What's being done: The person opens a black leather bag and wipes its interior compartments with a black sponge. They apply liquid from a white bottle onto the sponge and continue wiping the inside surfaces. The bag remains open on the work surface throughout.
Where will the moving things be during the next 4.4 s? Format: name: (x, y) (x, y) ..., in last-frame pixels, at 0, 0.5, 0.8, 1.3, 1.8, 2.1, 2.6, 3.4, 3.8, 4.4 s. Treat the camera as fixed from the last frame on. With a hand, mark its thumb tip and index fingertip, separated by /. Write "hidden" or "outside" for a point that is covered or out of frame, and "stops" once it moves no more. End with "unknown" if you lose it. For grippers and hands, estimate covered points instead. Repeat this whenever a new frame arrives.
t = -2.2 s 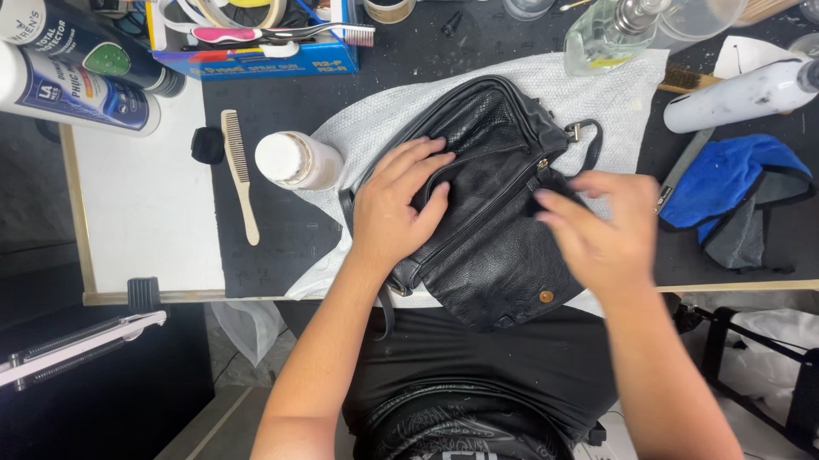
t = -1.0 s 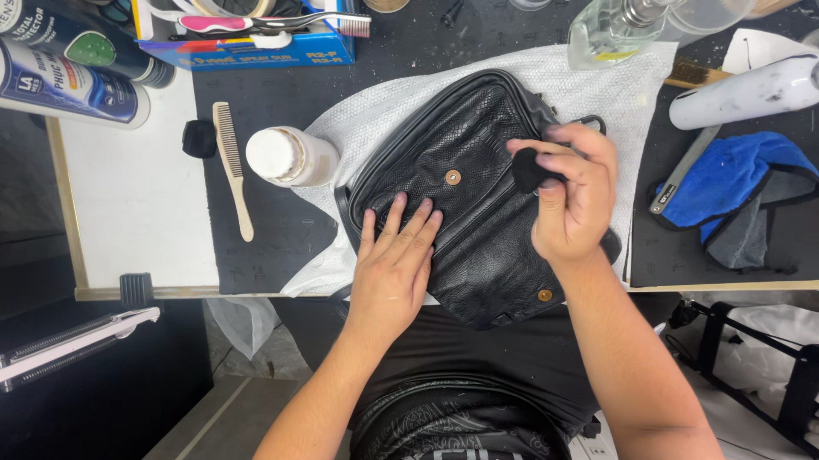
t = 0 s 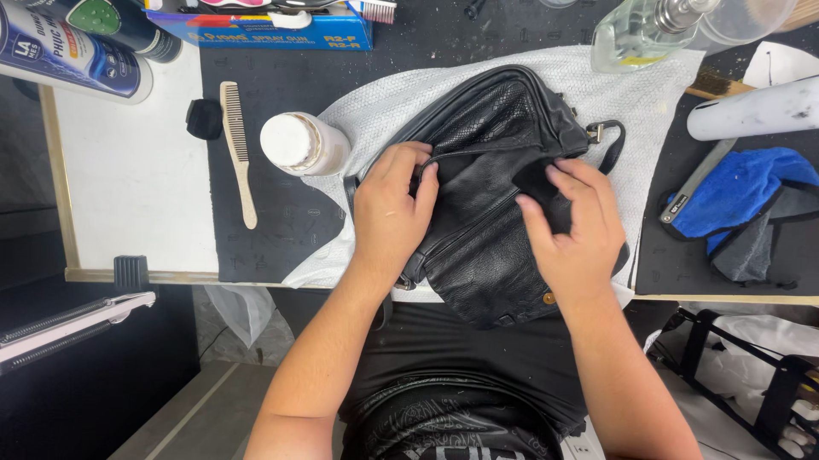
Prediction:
black sponge: (537, 181) (473, 219) hidden hidden hidden (529, 161) (518, 172) (533, 266) (544, 234) (461, 150)
left hand: (433, 167)/(424, 161) (437, 170)/(429, 165) (438, 166)/(431, 162) (439, 170)/(429, 164) (440, 171)/(431, 166) (441, 174)/(432, 167) (437, 164)/(424, 161) (432, 99)/(434, 82) (444, 130)/(437, 95) (417, 110)/(436, 86)
right hand: (525, 198)/(555, 178) (458, 225)/(464, 217) (504, 169)/(509, 165) (458, 190)/(462, 191) (488, 210)/(487, 208) (522, 179)/(532, 165) (511, 188)/(525, 166) (510, 265)/(518, 247) (518, 231)/(536, 214) (470, 171)/(468, 143)

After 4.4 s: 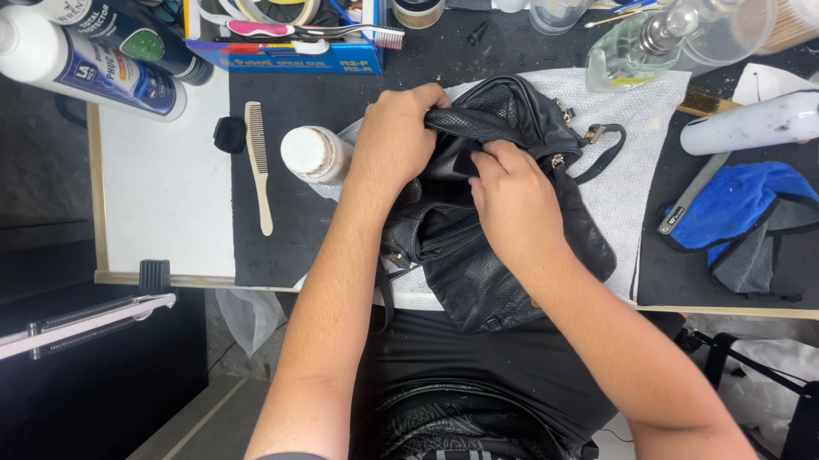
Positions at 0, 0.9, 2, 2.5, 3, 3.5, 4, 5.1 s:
black leather bag: (494, 202) (502, 208) (488, 205) (491, 213) (489, 218) (493, 216) (480, 212) (494, 218)
black sponge: (467, 161) hidden (553, 220) (584, 199) (560, 140) (571, 215) (597, 256) (559, 263)
white wide-capped bottle: (316, 155) (316, 155) (316, 155) (316, 155) (316, 155) (316, 155) (316, 155) (317, 137)
left hand: (427, 125)/(445, 103) (440, 137)/(456, 108) (441, 137)/(451, 104) (441, 244)/(443, 200) (439, 289)/(445, 260) (411, 246)/(416, 220) (460, 273)/(459, 234) (359, 158)/(293, 115)
right hand: (476, 180)/(474, 155) (454, 184)/(453, 182) (565, 238)/(563, 217) (602, 215)/(606, 200) (576, 138)/(568, 121) (596, 228)/(590, 210) (615, 265)/(611, 253) (570, 245)/(563, 239)

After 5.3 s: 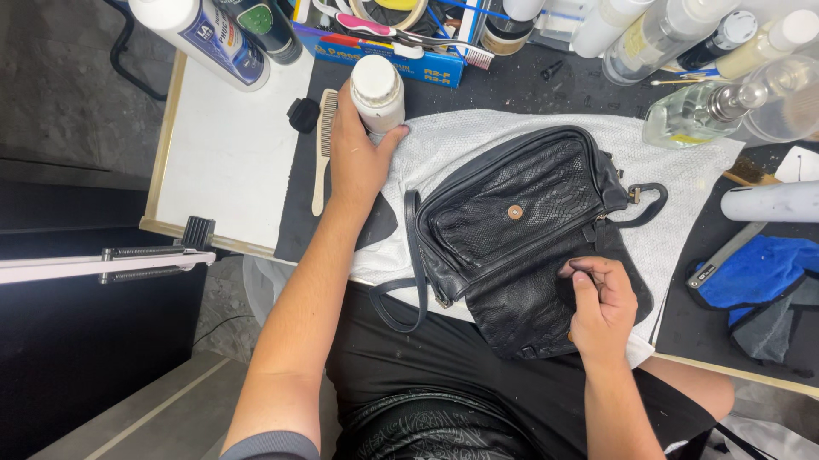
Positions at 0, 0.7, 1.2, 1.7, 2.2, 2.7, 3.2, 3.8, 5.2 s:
black leather bag: (527, 240) (527, 240) (527, 240) (527, 240) (522, 241) (516, 236) (524, 240) (500, 244) (508, 222)
black sponge: (571, 289) hidden hidden (600, 181) (661, 319) (606, 218) (600, 259) (593, 311) (642, 302)
white wide-capped bottle: (379, 95) (315, 123) (383, 140) (391, 93) stops
white textured towel: (537, 222) (526, 223) (518, 201) (525, 207) stops
left hand: (408, 133)/(362, 78) (368, 147)/(324, 114) (427, 169)/(393, 131) (415, 132)/(370, 78) (476, 252)/(472, 234) (453, 266)/(419, 266) (444, 225)/(431, 215) (524, 135)/(500, 121) (389, 177)/(395, 163)
right hand: (580, 271)/(576, 263) (394, 145)/(387, 122) (398, 102)/(377, 57) (585, 180)/(586, 157) (642, 315)/(658, 296) (581, 219)/(584, 194) (630, 248)/(632, 236) (573, 305)/(585, 300) (662, 293)/(657, 262)

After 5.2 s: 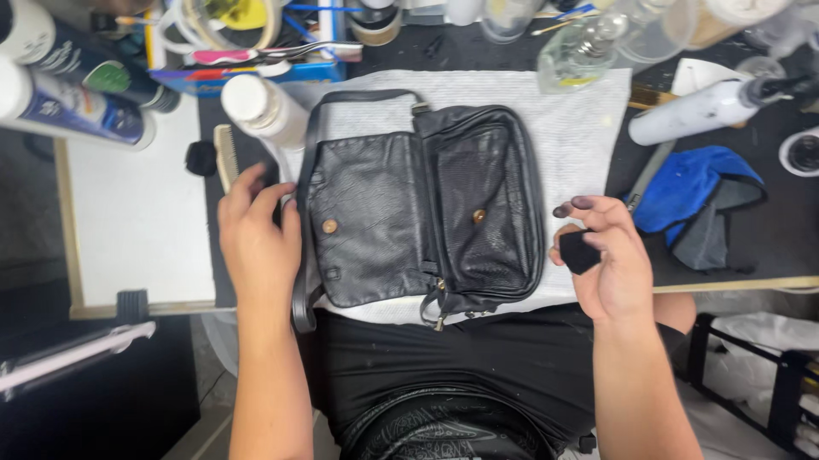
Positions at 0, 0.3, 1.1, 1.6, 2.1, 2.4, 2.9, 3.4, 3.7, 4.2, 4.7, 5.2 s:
black sponge: (578, 250) (568, 223) (576, 214) (552, 244) (507, 222) (500, 218) (485, 226) (497, 204) (503, 209) stops
white squeeze bottle with black nozzle: (699, 111) (699, 111) (699, 111) (699, 111) (699, 111) (701, 110) (626, 188) (620, 204) (647, 193) (648, 174) (652, 170) (657, 172)
left hand: (287, 203)/(286, 188) (457, 228)/(434, 225) (438, 203)/(430, 188) (545, 273)/(561, 213) (500, 242)/(498, 199) (493, 243)/(485, 199) (490, 243)/(466, 218) (510, 231)/(495, 186) (512, 239)/(504, 188) stops
right hand: (594, 236)/(581, 207) (579, 217)/(588, 203) (568, 239)/(600, 208) (557, 268)/(589, 223) (661, 170)/(753, 149) (671, 113)/(718, 88) (605, 215)/(646, 152) (600, 231)/(630, 175) (626, 211)/(638, 176) (635, 185)/(613, 164) (628, 182)/(608, 164) (621, 185)/(607, 164)

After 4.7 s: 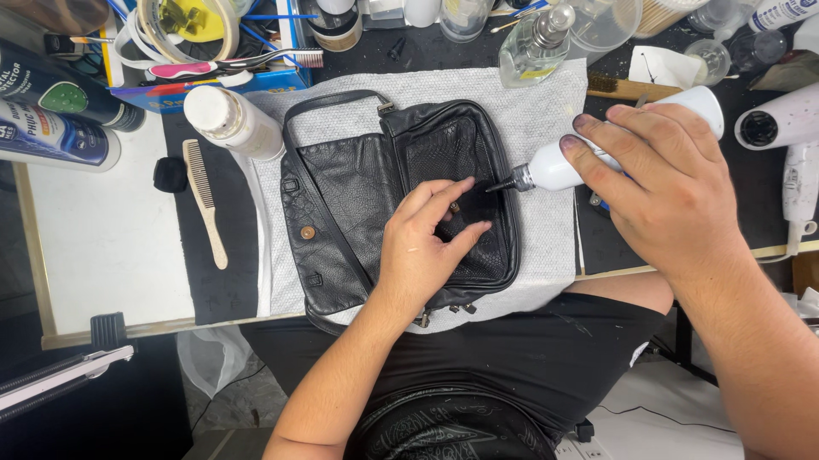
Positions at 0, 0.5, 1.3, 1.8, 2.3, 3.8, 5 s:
black sponge: (477, 202) (479, 203) (479, 206) (485, 201) (504, 198) (521, 166) (533, 270)
white squeeze bottle with black nozzle: (609, 144) (611, 145) (646, 103) (650, 92) stops
left hand: (489, 228)/(472, 178) (487, 229)/(472, 180) (491, 235)/(474, 184) (492, 224)/(472, 190) (509, 218)/(489, 186) (396, 204)/(393, 195) (461, 261)/(460, 229)
right hand: (591, 160)/(570, 143) (583, 163)/(568, 143) (606, 123)/(667, 92) (617, 113)/(687, 76) (518, 220)/(529, 200) (527, 178)/(531, 156) (545, 283)/(556, 270)

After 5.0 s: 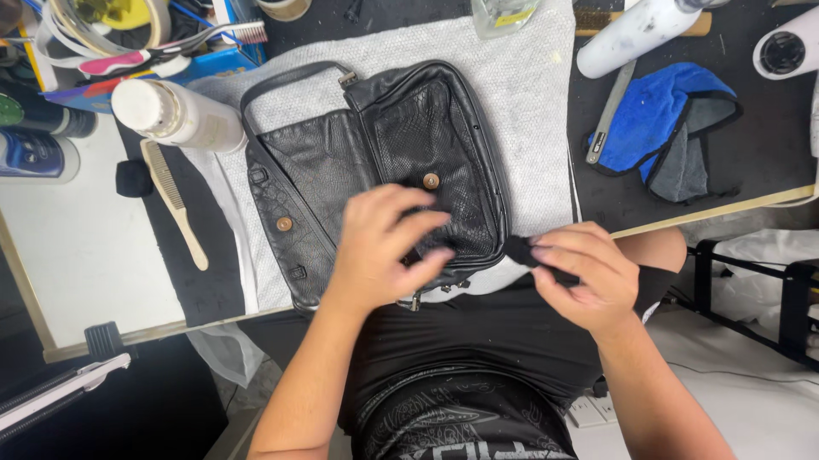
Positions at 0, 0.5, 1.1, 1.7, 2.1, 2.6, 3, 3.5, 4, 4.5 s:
black sponge: (520, 249) (509, 236) (436, 56) (444, 50) (433, 66) (412, 68) (486, 84) (462, 66) (450, 75) (438, 69)
left hand: (440, 248)/(435, 214) (466, 247)/(461, 231) (398, 144)/(388, 111) (395, 136)/(396, 107) (396, 139)/(399, 121) stops
right hand: (533, 262)/(543, 249) (528, 244)/(535, 233) (453, 68)/(447, 50) (464, 66)/(457, 46) (454, 70)/(439, 58) (430, 83)/(413, 76) (500, 103)/(489, 92) (474, 92)/(458, 80) (460, 90)/(446, 82) (449, 88)/(439, 73)

